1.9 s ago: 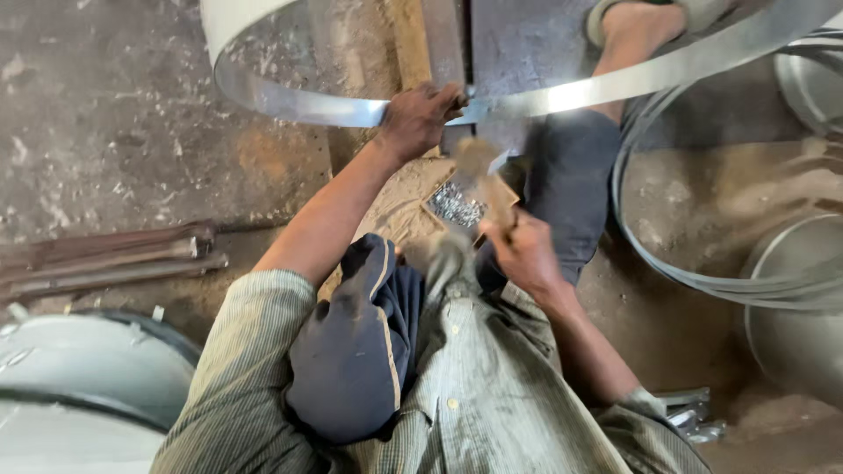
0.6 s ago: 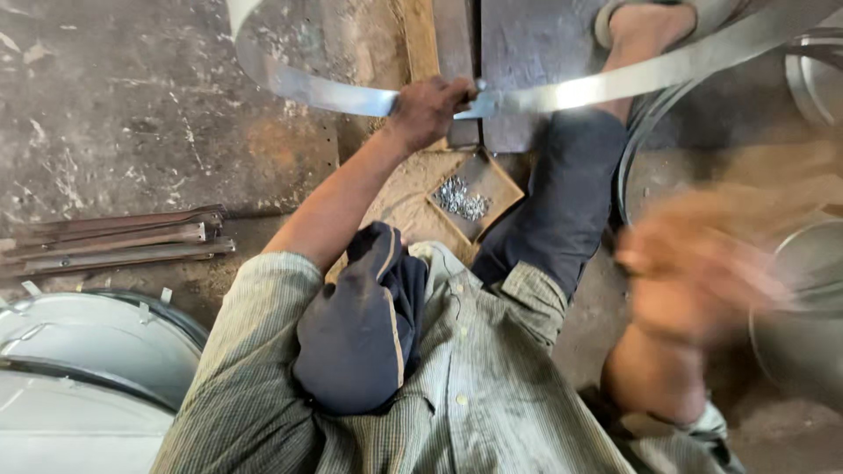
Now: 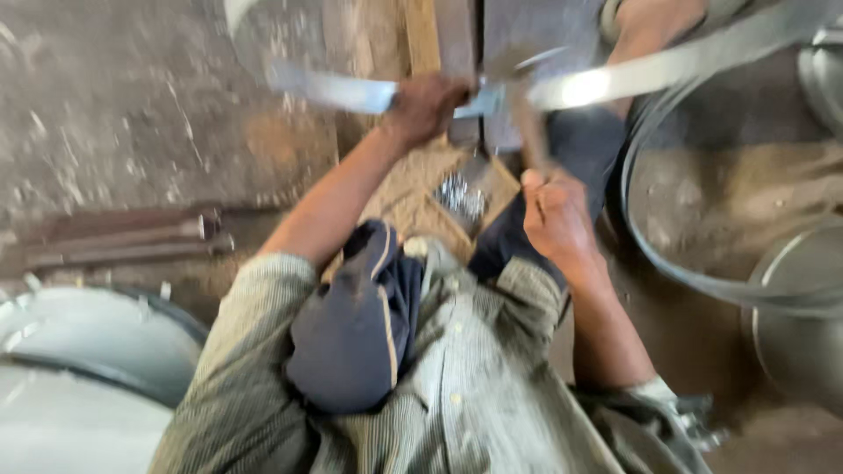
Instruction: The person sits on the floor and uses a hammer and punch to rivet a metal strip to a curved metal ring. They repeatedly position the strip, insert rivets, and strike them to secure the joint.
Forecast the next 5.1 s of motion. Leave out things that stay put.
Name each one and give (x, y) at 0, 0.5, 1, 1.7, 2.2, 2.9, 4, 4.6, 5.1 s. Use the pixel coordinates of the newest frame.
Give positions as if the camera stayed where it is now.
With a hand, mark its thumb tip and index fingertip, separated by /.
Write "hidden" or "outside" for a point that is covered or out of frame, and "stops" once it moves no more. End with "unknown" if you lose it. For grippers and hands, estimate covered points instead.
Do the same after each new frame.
wide galvanized metal ring: (540, 93) (520, 94) (530, 95) (522, 94) (503, 99) (485, 100) (493, 101) (454, 105) (450, 109)
wooden-handled hammer: (524, 112) (491, 128) (493, 129) (435, 221) stops
steel punch: (474, 84) (472, 93) (476, 91) (471, 90) (438, 76) (396, 185) stops
small rivet: hidden hidden hidden hidden hidden hidden (492, 188) (469, 111) (464, 109)
left hand: (464, 100)/(464, 92) (452, 98)/(455, 86) (453, 101)/(460, 88) (459, 103)/(463, 89) (446, 114)/(436, 103) (428, 97)/(418, 80) (429, 103)/(415, 96) (430, 102)/(414, 97) (429, 108)/(414, 103)
right hand: (535, 173)/(542, 192) (482, 182)/(483, 190) (486, 181)/(490, 193) (484, 183)/(490, 163) (546, 99)/(536, 110) (544, 97)/(541, 103) (494, 181)/(496, 179) (477, 112)/(477, 104) (466, 110)/(474, 102)

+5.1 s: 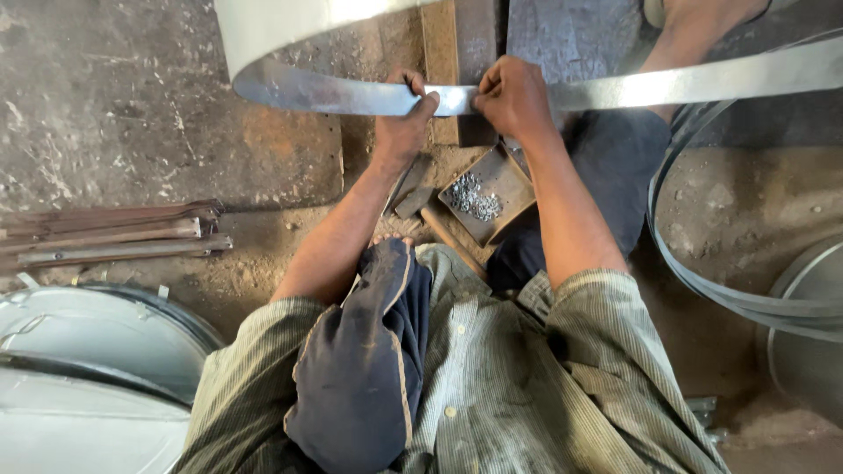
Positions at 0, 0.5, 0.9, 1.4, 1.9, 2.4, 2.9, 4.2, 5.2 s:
wide galvanized metal ring: (458, 100) (492, 99) (498, 95) (476, 99) (499, 98) (499, 96) (506, 97) (514, 89) (508, 90)
wooden-handled hammer: (439, 225) (433, 221) (491, 159) (541, 123) (647, 155) (711, 245) (455, 230) (436, 225) (594, 125)
right hand: (476, 100)/(485, 91) (438, 252)/(453, 253) (493, 203)/(500, 211) (530, 187)/(522, 190) (561, 192)/(549, 199) (622, 244)/(593, 210) (453, 273)/(458, 283) (443, 257)/(451, 261) (579, 181)/(564, 197)

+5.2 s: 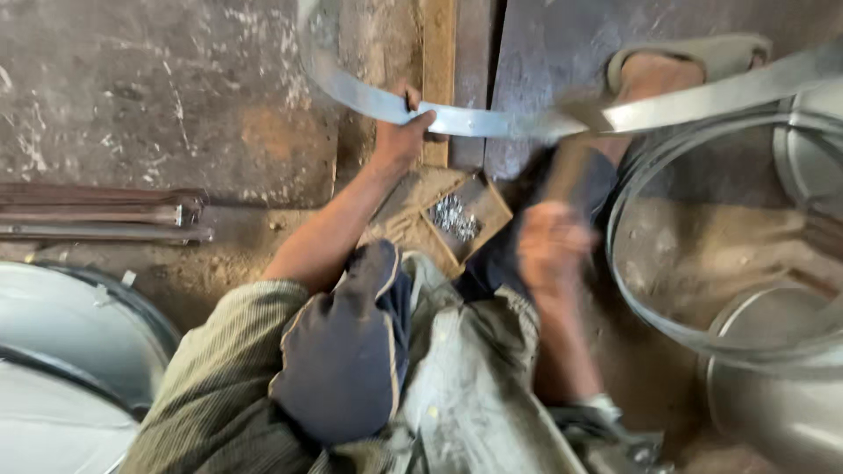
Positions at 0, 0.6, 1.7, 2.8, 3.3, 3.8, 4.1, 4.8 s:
wide galvanized metal ring: (494, 124) (498, 127) (505, 116) (440, 121) (402, 141) outside (266, 58) (266, 58)
wooden-handled hammer: (569, 155) (613, 153) (417, 251) (423, 250) stops
rusty brown metal strip: hidden hidden hidden hidden hidden hidden (32, 174) (277, 177)
left hand: (435, 111)/(416, 105) (437, 112)/(418, 103) (403, 107)/(384, 99) (384, 105)/(366, 88) (175, 170)/(158, 151) (173, 181)/(169, 177) (140, 157)/(137, 149) (297, 206)/(295, 205)
right hand: (551, 208)/(536, 223) (585, 216)/(565, 232) (424, 287)/(428, 292) (534, 82)/(518, 84) (496, 104)/(492, 102) (356, 100)/(374, 106) (295, 145)/(299, 167) (379, 220)/(379, 223)

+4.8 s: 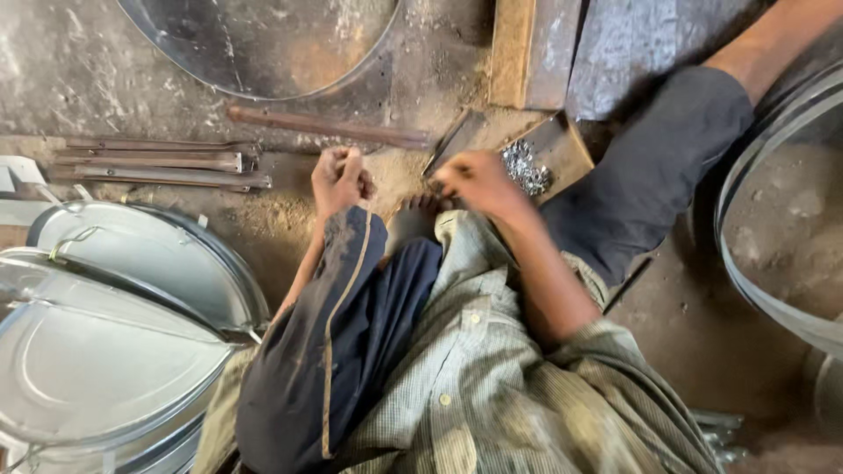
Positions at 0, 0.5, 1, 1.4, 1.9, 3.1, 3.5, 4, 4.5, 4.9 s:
wide galvanized metal ring: (259, 20) (259, 20) (259, 20) (259, 20) (259, 20) (259, 20) (259, 20) outside (454, 109) (586, 56)
rusty brown metal strip: (329, 128) (323, 144) (257, 179) (450, 27) outside outside stops
small rivet: hidden hidden (531, 168) (540, 150) (548, 126) hidden hidden hidden hidden hidden
left hand: (355, 156)/(353, 154) (388, 144)/(378, 152) (290, 204)/(291, 191) (454, 48)/(445, 39) (542, 14)/(518, 15) (345, 74)/(370, 95) (217, 58)/(204, 73) (270, 99)/(261, 104) (366, 94)/(342, 62) (482, 21)/(465, 13)
right hand: (442, 173)/(441, 176) (534, 173)/(539, 170) (529, 168)/(538, 166) (538, 159)/(540, 147) (548, 135)/(561, 123) (489, 163)/(492, 159) (476, 172)/(481, 167) (442, 120)/(438, 125) (539, 83)/(541, 57) (639, 58)/(641, 41)

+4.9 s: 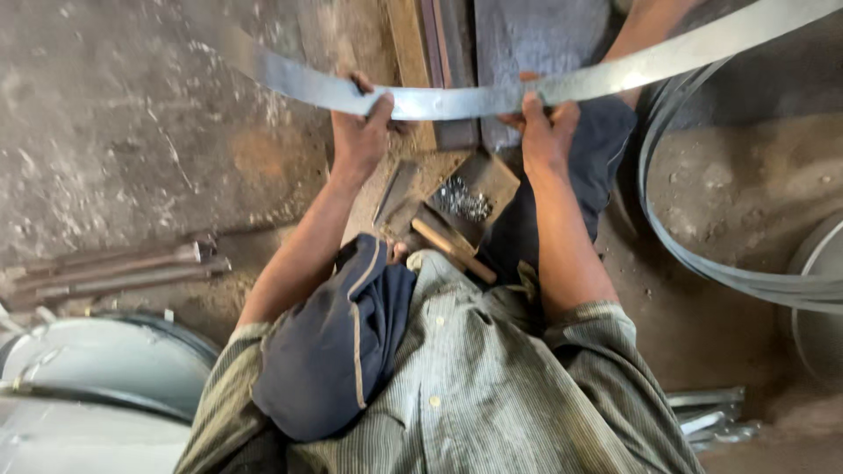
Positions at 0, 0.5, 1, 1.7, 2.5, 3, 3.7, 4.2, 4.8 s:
wide galvanized metal ring: (461, 103) (456, 101) (452, 102) (464, 109) (456, 100) (461, 83) (474, 83) (471, 95) (490, 96)
steel punch: (387, 191) (387, 191) (387, 191) (387, 191) (387, 191) (389, 172) (451, 145) hidden hidden
left hand: (388, 90)/(371, 86) (379, 101)/(360, 100) (375, 105)/(356, 106) (374, 119)/(367, 110) (386, 135)/(382, 121) (395, 181)/(388, 184) (452, 128)/(452, 101) (438, 120)/(442, 88) (439, 114)/(453, 84)
right hand: (529, 91)/(527, 78) (519, 92)/(516, 77) (514, 95)/(511, 79) (515, 97)/(518, 88) (509, 104)/(520, 97) (512, 101)/(521, 83) (514, 109)/(519, 90) (510, 101)/(522, 80) (494, 153)/(491, 132)

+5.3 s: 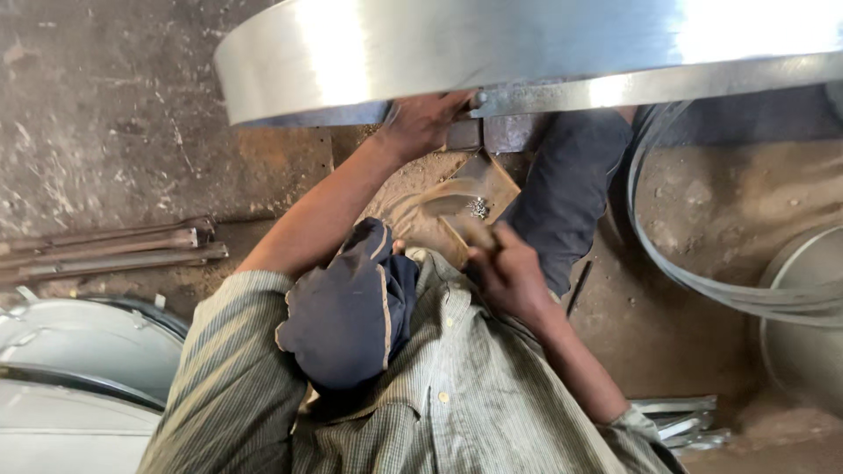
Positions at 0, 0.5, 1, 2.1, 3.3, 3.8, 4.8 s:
wide galvanized metal ring: (527, 66) (534, 69) (525, 98) (531, 93) (524, 71) (512, 58) (479, 98)
wooden-handled hammer: (461, 224) (741, 370) (764, 390) (491, 136) (489, 145) (426, 238) (426, 238)
left hand: (456, 113)/(476, 84) (468, 114)/(472, 98) (466, 111)/(472, 99) (451, 107)/(456, 94) (459, 104)/(465, 97) (457, 108)/(459, 89) (432, 120)/(422, 101)
right hand: (479, 253)/(483, 243) (640, 298)/(636, 273) (697, 346)/(655, 323) (492, 183)/(487, 196) (483, 190)/(489, 209) (459, 201)/(467, 198) (532, 108)/(546, 94)

